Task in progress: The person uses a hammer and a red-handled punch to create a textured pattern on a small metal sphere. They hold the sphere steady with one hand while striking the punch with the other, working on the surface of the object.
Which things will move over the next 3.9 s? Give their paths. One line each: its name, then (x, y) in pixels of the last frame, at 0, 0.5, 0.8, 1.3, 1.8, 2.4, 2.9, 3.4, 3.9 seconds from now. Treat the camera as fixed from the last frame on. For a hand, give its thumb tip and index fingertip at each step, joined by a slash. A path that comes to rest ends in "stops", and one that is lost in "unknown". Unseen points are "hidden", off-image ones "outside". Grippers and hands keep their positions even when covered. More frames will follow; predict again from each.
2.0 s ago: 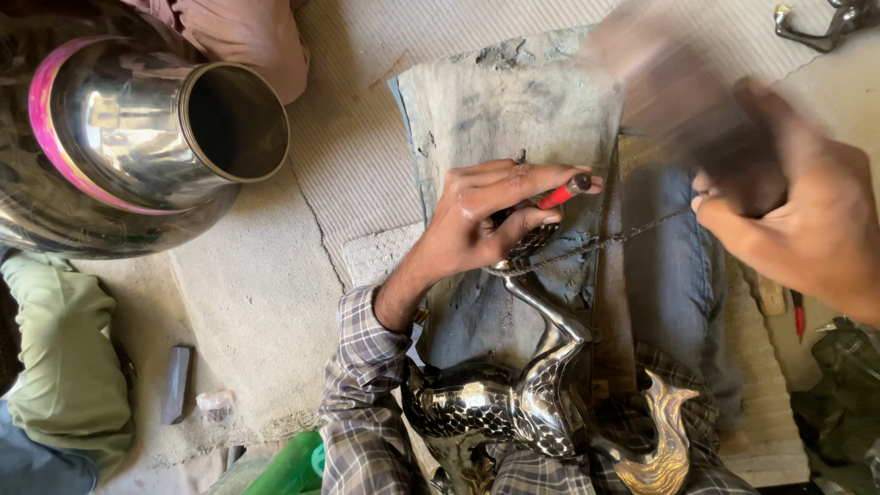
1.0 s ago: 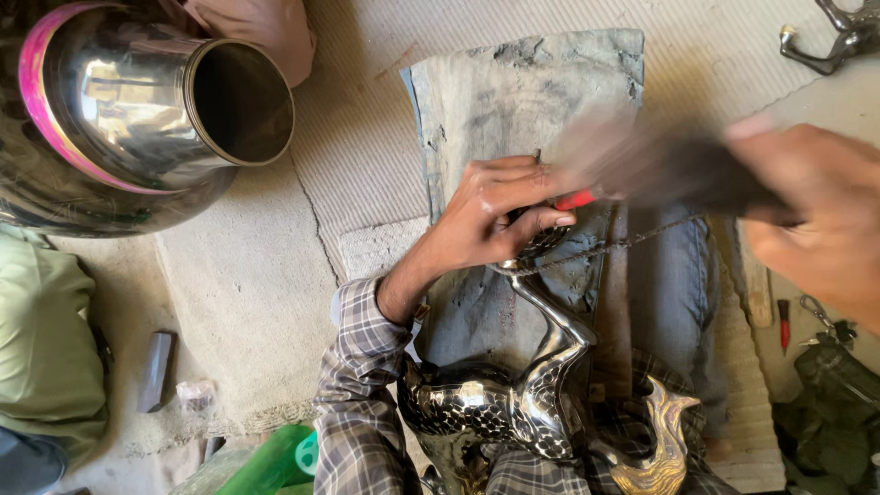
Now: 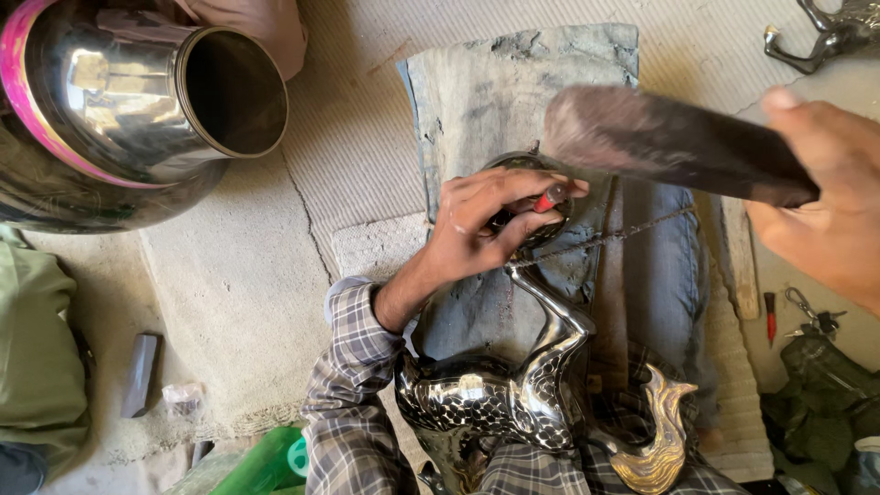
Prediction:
dark wooden mallet block: (677, 144) (613, 182) (642, 151) (642, 189) (656, 189) (728, 185) (728, 83) (606, 132) (678, 78)
red-handled punch: (546, 202) (547, 204) (548, 205) hidden hidden (531, 166) (514, 186) (527, 187) (553, 177)
left hand: (554, 221)/(561, 182) (546, 226)/(550, 202) (547, 224)/(555, 197) (547, 225)/(559, 209) (551, 217)/(569, 202) (540, 198)/(538, 140) (527, 207)/(531, 166) (537, 209)/(539, 178) (553, 204)/(564, 167)
right hand: (753, 185)/(773, 111) (724, 191)/(681, 118) (724, 197)/(689, 123) (757, 196)/(714, 126) (770, 197)/(717, 131) (670, 232)/(717, 196) (722, 159)/(754, 115) (710, 160)/(676, 81) (763, 137)/(751, 91)

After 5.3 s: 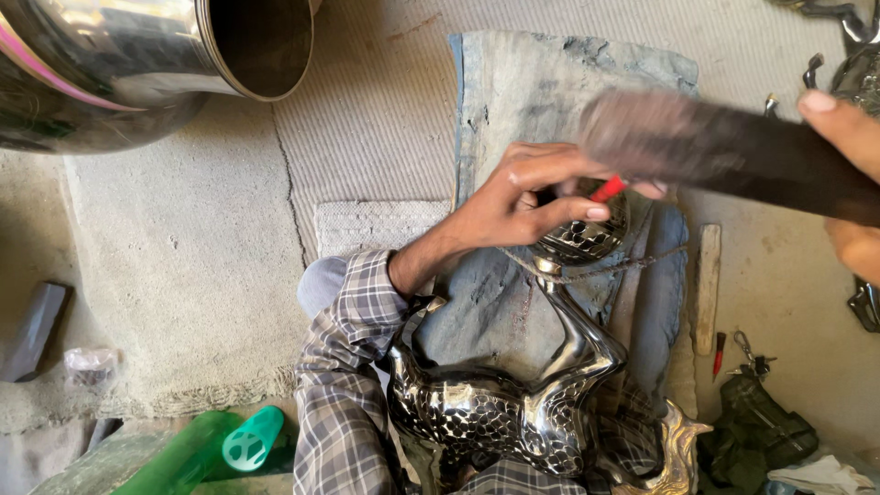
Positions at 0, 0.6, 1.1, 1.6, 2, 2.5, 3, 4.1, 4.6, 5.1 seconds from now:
dark wooden mallet block: (736, 154) (834, 99) (663, 139) (687, 142) (699, 145) (731, 98) (703, 122) (678, 80) (662, 127) (658, 94)
red-handled punch: (608, 190) (563, 188) (571, 189) (579, 185) (583, 189) (581, 185) (564, 174) (562, 178) (555, 179) (549, 180)
left hand: (603, 214)/(627, 164) (567, 218)/(581, 169) (573, 216)/(584, 184) (584, 212)/(604, 168) (585, 215)/(606, 181) (582, 213)/(602, 169) (570, 207)/(578, 152) (568, 208)/(582, 150) (563, 210)/(576, 153) (564, 206)/(574, 172)
right hand: (811, 170)/(816, 105) (769, 182)/(777, 98) (772, 161)/(751, 90) (801, 169)/(770, 95) (789, 161)/(777, 91) (810, 168)/(758, 118) (827, 132)/(790, 77) (782, 137)/(690, 73) (784, 140)/(712, 49) (785, 147)/(690, 80)

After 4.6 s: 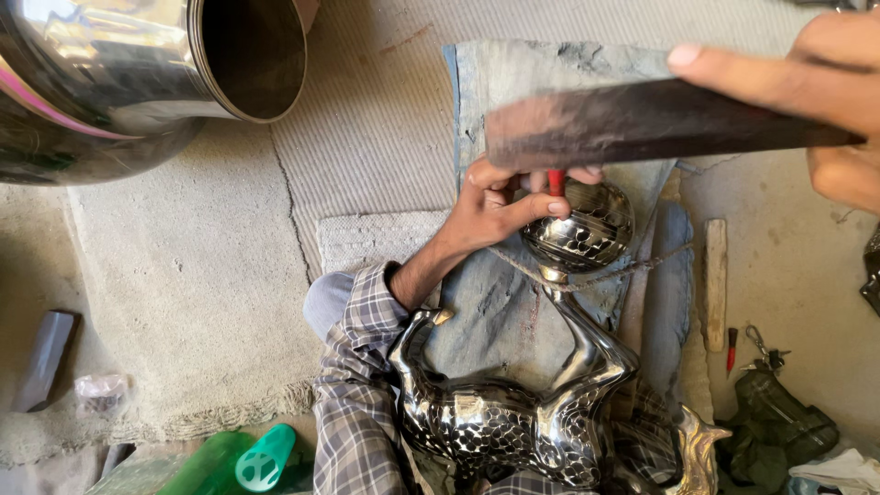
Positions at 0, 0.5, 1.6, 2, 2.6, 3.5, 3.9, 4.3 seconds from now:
dark wooden mallet block: (660, 124) (654, 91) (635, 309) (649, 312) (626, 225) (600, 170) (660, 167) (593, 177)
red-handled punch: (555, 182) (549, 183) (392, 228) (443, 212) (522, 192) (515, 199) (508, 198) (506, 200)
left hand: (565, 212)/(575, 154) (566, 207)/(574, 173) (400, 239)/(393, 201) (453, 223)/(461, 195) (514, 210)/(540, 165) (502, 217)/(526, 178) (500, 219)/(522, 173) (493, 218)/(521, 177)
right hand: (785, 131)/(706, 44) (787, 137)/(686, 76) (593, 392)/(597, 321) (583, 334)/(596, 313) (612, 283)/(642, 250) (628, 232)/(643, 184) (664, 221)/(707, 164) (636, 229)/(656, 176)

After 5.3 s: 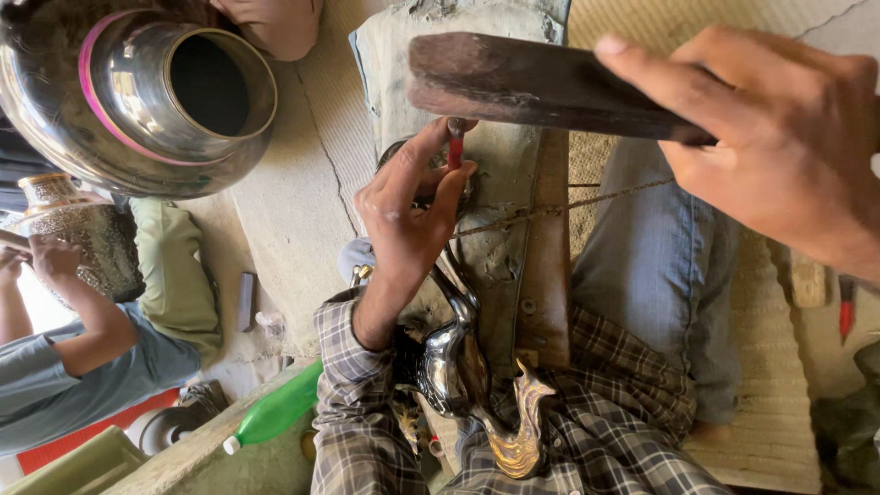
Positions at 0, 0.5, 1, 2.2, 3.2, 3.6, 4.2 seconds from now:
dark wooden mallet block: (557, 88) (660, 38) (555, 97) (538, 84) (541, 69) (527, 68) (535, 44)
red-handled punch: (455, 151) (464, 150) (469, 150) (464, 143) (435, 142) (454, 140) (461, 140)
left hand: (466, 166)/(449, 118) (470, 163)/(461, 117) (475, 162)/(468, 113) (474, 158)/(456, 114) (457, 159)/(425, 115) (472, 164)/(449, 114) (476, 164)/(454, 113)
right hand: (663, 117)/(627, 50) (653, 108)/(638, 27) (661, 125)/(604, 54) (651, 99)/(574, 41) (679, 94)/(570, 40) (655, 80)/(568, 25) (657, 91)/(545, 27)

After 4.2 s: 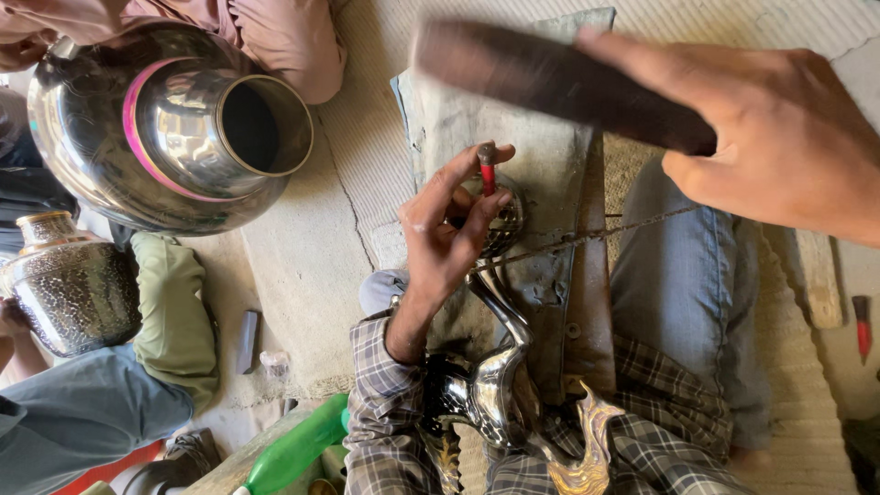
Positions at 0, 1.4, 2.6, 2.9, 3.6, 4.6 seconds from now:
dark wooden mallet block: (564, 88) (600, 19) (576, 64) (723, 75) (762, 173) (702, 82)
red-handled punch: (488, 175) (485, 159) (499, 154) (436, 133) (550, 165) (553, 162)
left hand: (501, 197)/(484, 150) (504, 183)/(479, 128) (511, 183)/(493, 128) (461, 155)/(434, 101) (543, 187)/(571, 132) (550, 193)/(583, 129)
right hand: (675, 129)/(577, 73) (677, 100)/(580, 30) (694, 100)/(600, 33) (702, 165)/(726, 91) (707, 253)/(753, 216) (701, 187)/(728, 111)

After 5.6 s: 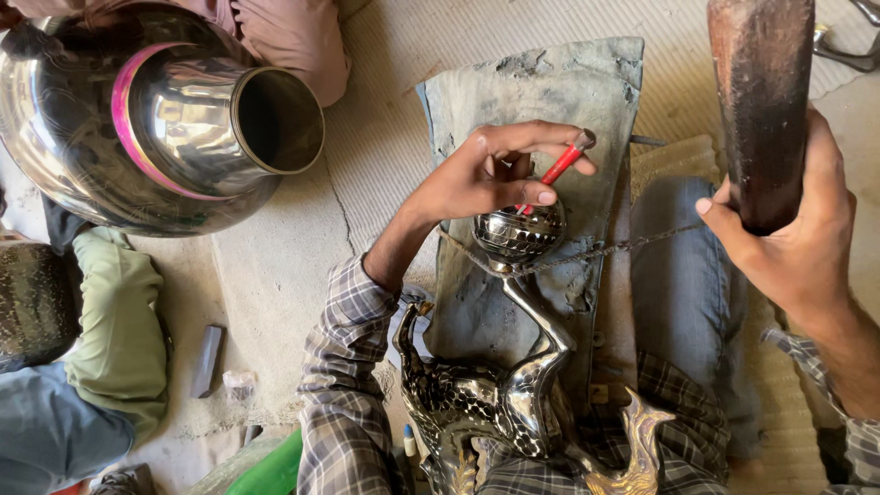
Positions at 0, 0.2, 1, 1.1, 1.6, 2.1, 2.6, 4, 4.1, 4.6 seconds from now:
dark wooden mallet block: (763, 103) (775, 104) (817, 88) (666, 141) (694, 117) (705, 112) (669, 145) (716, 110) (740, 99) (795, 55)
red-handled punch: (560, 168) (560, 173) (564, 171) (564, 172) (564, 169) (566, 173) (570, 172) (560, 157) (566, 159) (579, 158)
left hand: (552, 197)/(584, 136) (551, 203)/(583, 143) (555, 201)/(588, 144) (554, 203)/(589, 145) (554, 199)/(588, 139) (558, 202)/(589, 153) (556, 204)/(592, 147) (557, 189)/(575, 125) (565, 191)/(584, 129) (571, 190)/(599, 125)
right hand: (710, 196)/(785, 102) (727, 202)/(800, 135) (724, 191)/(795, 78) (719, 199)/(737, 104) (710, 210)/(725, 107) (714, 209)/(733, 107) (720, 201)/(726, 95) (761, 183)/(782, 90) (778, 180)/(808, 113) (761, 178)/(786, 64)

